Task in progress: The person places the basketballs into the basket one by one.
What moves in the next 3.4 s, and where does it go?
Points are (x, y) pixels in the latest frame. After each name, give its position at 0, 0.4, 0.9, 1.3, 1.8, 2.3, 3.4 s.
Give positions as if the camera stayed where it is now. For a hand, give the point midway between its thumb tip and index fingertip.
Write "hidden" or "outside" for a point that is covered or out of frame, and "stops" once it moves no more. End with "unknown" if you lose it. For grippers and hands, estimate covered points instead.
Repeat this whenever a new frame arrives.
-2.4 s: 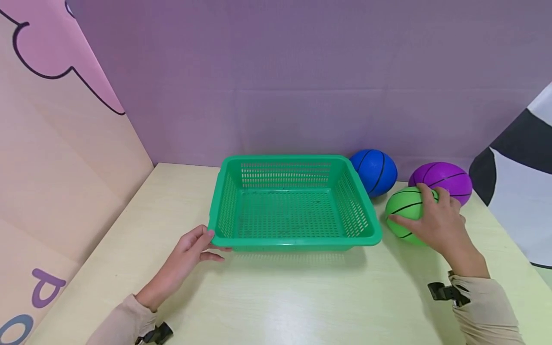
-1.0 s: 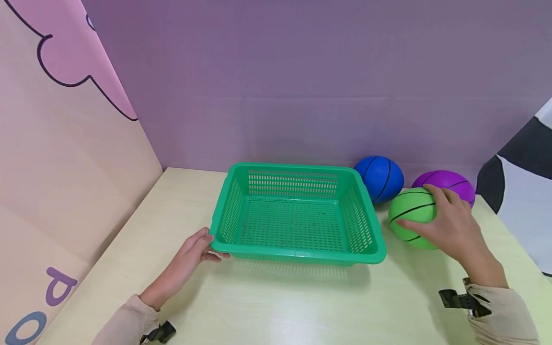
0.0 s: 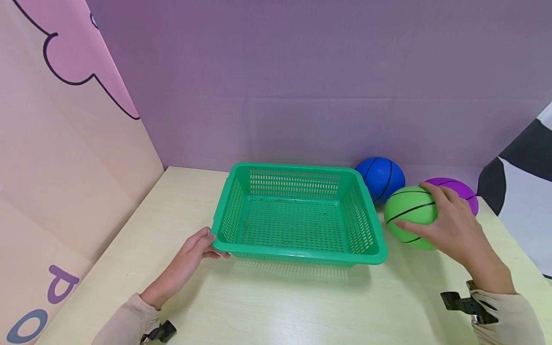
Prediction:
green basketball: (412, 218) (412, 209) (413, 195) (406, 186) (392, 178) (379, 168) (349, 175)
right hand: (414, 202) (416, 196) (418, 190) (411, 184) (397, 175) (385, 164) (359, 171)

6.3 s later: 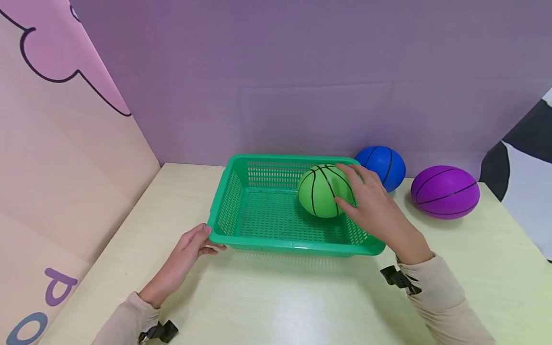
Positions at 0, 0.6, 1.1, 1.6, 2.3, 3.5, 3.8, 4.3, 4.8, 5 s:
purple basketball: (445, 192) (445, 192) (445, 192) (445, 192) (445, 192) (441, 196) (441, 195) (442, 192) (433, 177) (431, 172)
right hand: (345, 182) (371, 178) (399, 175) (424, 170) (450, 173) (444, 186) (443, 187) (444, 184) (435, 172) (432, 169)

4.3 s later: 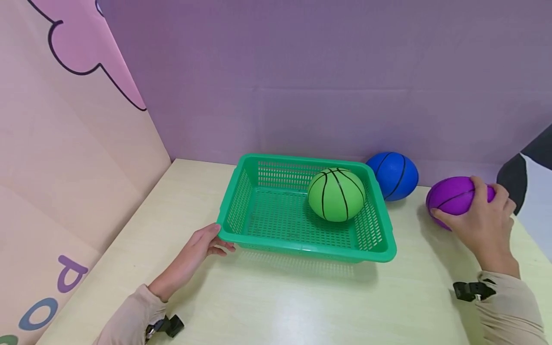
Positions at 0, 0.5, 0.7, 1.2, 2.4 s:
purple basketball: (458, 201) (450, 185) (449, 180) (421, 173) (390, 138)
right hand: (458, 193) (450, 180) (446, 177) (418, 173) (393, 146)

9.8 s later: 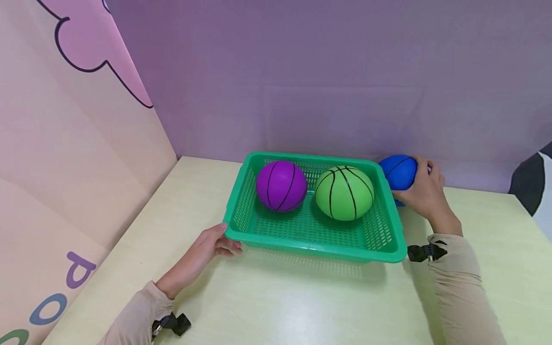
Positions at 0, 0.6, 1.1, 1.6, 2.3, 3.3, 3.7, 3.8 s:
blue basketball: (400, 175) (401, 176) (401, 176) (408, 170) (419, 160) (406, 147) (401, 146) (398, 145)
right hand: (404, 172) (407, 172) (406, 172) (418, 163) (431, 155) (415, 146) (411, 146) (409, 146)

